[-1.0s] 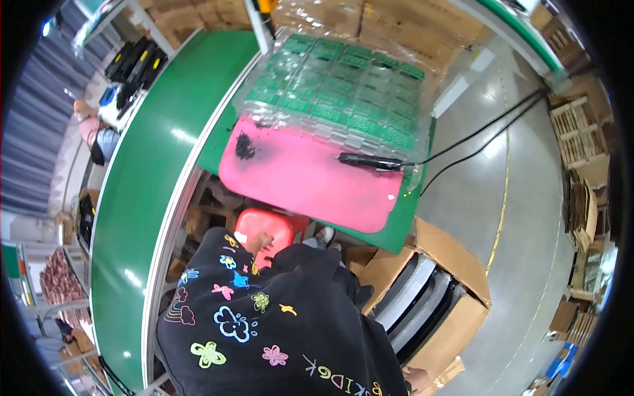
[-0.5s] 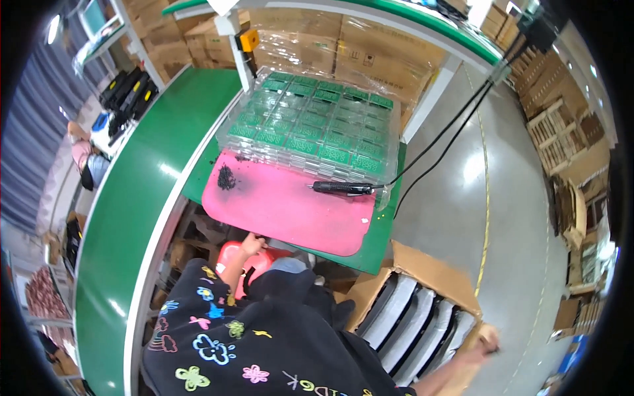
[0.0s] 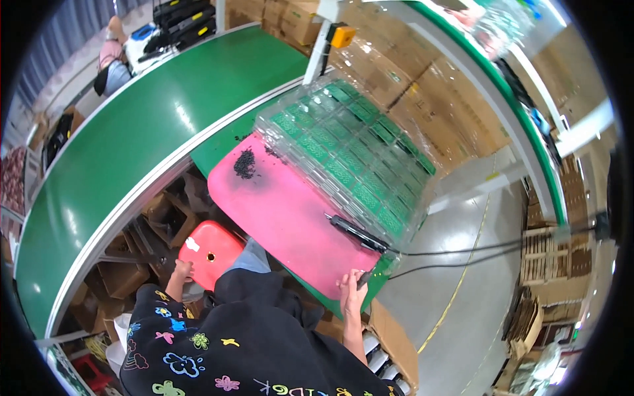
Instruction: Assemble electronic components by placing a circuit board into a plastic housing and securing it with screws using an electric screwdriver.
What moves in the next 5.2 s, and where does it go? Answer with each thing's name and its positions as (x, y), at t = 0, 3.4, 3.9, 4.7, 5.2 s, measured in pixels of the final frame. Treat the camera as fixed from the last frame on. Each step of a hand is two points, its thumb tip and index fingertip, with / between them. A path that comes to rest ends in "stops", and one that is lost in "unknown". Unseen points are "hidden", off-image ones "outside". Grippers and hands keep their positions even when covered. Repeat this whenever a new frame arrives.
small dark gray block: (364, 280) (224, 151) stops
black plastic housing: hidden hidden hidden (351, 385) (402, 395)
left hand: (193, 260)/(186, 260) (253, 204)/(245, 189) (239, 274)/(257, 272) (306, 190)/(309, 194) (299, 205)/(313, 184)
right hand: (350, 277)/(355, 273) (261, 349)/(265, 348) (382, 355)/(394, 356) outside outside

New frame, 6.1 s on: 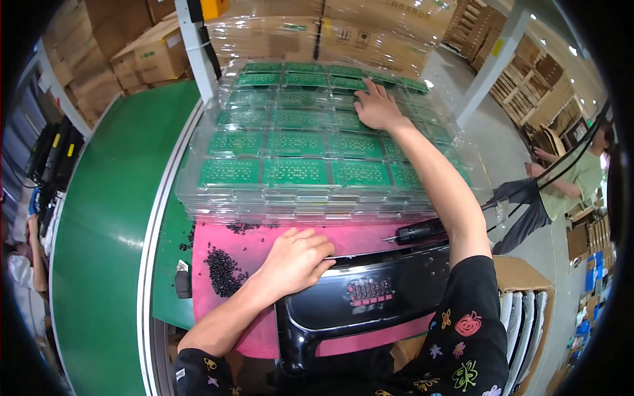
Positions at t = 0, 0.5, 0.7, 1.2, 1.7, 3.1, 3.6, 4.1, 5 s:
green circuit board: (381, 82) (353, 136) (355, 232) (377, 303) (370, 287) (363, 288) stops
black electric screwdriver: (426, 231) (426, 231) (426, 231) (426, 231) (426, 231) (426, 231) (448, 208) (442, 203) (435, 288)
left hand: (330, 263)/(325, 255) (318, 235)/(324, 205) (314, 242)/(330, 202) (338, 315)/(361, 275) (341, 309)/(353, 271) (347, 301)/(338, 261) (233, 256)/(228, 235) (242, 257)/(242, 248) (355, 294)/(353, 287)
right hand: (357, 104)/(359, 92) (379, 139)/(368, 122) (387, 219)/(372, 203) (403, 320)/(416, 283) (397, 300)/(401, 270) (421, 273)/(434, 235) (474, 199)/(494, 184) (463, 198)/(452, 172) (478, 312)/(477, 266)

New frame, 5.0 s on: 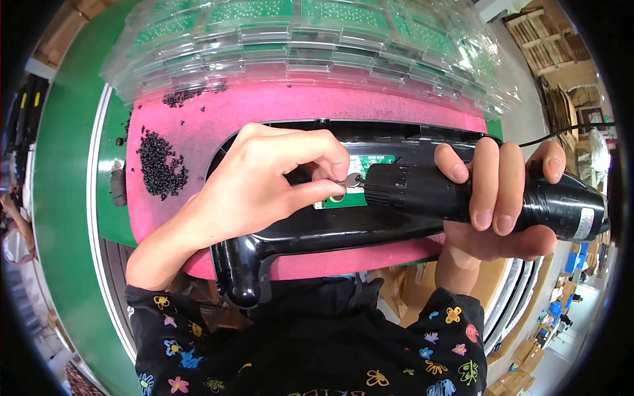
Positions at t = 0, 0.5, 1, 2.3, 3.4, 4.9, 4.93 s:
black electric screwdriver: (480, 198) (475, 205) (477, 199) (491, 177) (482, 162) (457, 180) (457, 182)
left hand: (338, 190)/(334, 176) (332, 183)/(325, 177) (323, 171)/(321, 163) (315, 161)/(329, 144) (288, 183)/(321, 170) (314, 159)/(319, 141) (312, 155)/(316, 136)
right hand: (548, 265)/(559, 174) (537, 283)/(565, 194) (530, 268)/(556, 178) (516, 182)/(517, 109) (473, 156)/(471, 75) (532, 175)/(521, 93) (528, 178)/(520, 94)

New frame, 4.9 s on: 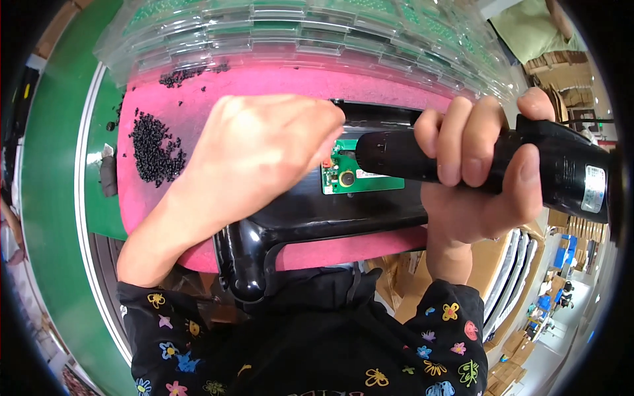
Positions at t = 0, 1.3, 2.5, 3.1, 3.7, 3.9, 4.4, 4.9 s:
black plastic housing: (357, 178) (357, 178) (357, 178) (357, 178) (357, 178) (357, 178) (361, 194) (429, 205)
green circuit board: (362, 171) (362, 171) (362, 171) (362, 171) (362, 171) (362, 171) (362, 186) (386, 221)
black electric screwdriver: (480, 162) (486, 173) (461, 184) (490, 206) (509, 180) (507, 178) (489, 135) (483, 117)
left hand: (321, 138)/(328, 117) (338, 164)/(339, 152) (287, 81)/(281, 69) (338, 183)/(342, 160) (259, 70)/(251, 50) (283, 94)/(291, 80) (299, 139)/(294, 121) (243, 179)/(247, 157)
right hand: (545, 160)/(536, 85) (558, 204)/(557, 124) (393, 215)/(404, 118) (561, 283)/(585, 194) (520, 182)/(515, 135) (509, 183)/(504, 139) (514, 106)/(494, 94) (573, 232)/(583, 217)

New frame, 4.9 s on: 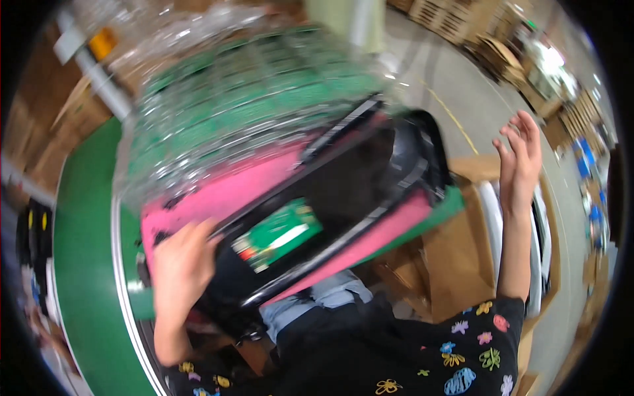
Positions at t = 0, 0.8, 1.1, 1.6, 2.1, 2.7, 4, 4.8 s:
black plastic housing: (307, 213) (83, 320) (86, 340) (102, 358) stops
green circuit board: (278, 235) hidden hidden (98, 357) stops
black plastic housing: hidden (482, 234) (503, 230) (532, 225) (455, 194) (309, 235) (288, 231) (288, 231)
left hand: (206, 244)/(202, 232) (83, 334)/(80, 328) (85, 320)/(83, 316) (151, 245)/(149, 223) (263, 220)/(265, 183) (260, 215)/(250, 205) (241, 203)/(217, 153) (251, 221)/(224, 166)
right hand: (508, 132)/(511, 109) (479, 235)/(484, 213) (486, 233)/(487, 209) (568, 212)/(566, 183) (509, 166)/(493, 132) (251, 134)/(240, 128) (275, 138)/(255, 125) (317, 147)/(310, 136)

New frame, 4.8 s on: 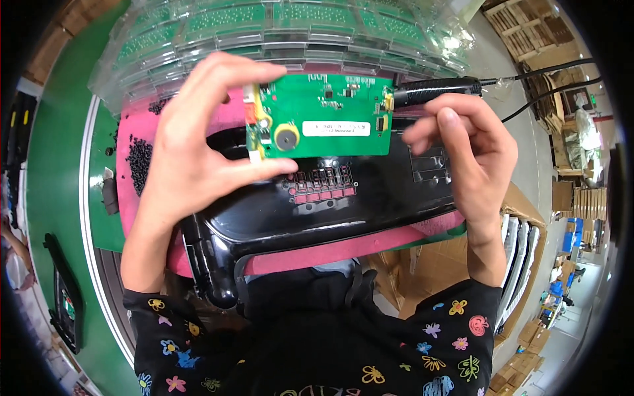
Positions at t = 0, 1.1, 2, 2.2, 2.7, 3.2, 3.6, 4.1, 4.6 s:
black electric screwdriver: (431, 91) (431, 91) (431, 91) (431, 91) (431, 91) (419, 91) (403, 54) (418, 80) (420, 140)
green circuit board: (321, 117) (312, 175) (308, 173) (304, 173) stops
pinch of small black screws: hidden hidden hidden hidden hidden hidden hidden (298, 107) (302, 148)
left hand: (287, 168)/(282, 75) (267, 210)/(276, 157) (266, 208)/(277, 155) (264, 206)/(273, 156) (273, 197)/(272, 150) (148, 176)/(151, 147) (147, 146)/(149, 136) (284, 111)/(292, 96) (284, 158)/(289, 145)
right hand: (432, 118)/(425, 95) (358, 197)/(361, 151) (356, 199)/(358, 150) (355, 198)/(356, 150) (365, 201)/(365, 138) (463, 85)/(466, 69) (407, 43)/(406, 28) (486, 61)/(446, 15) (521, 190)/(518, 89)

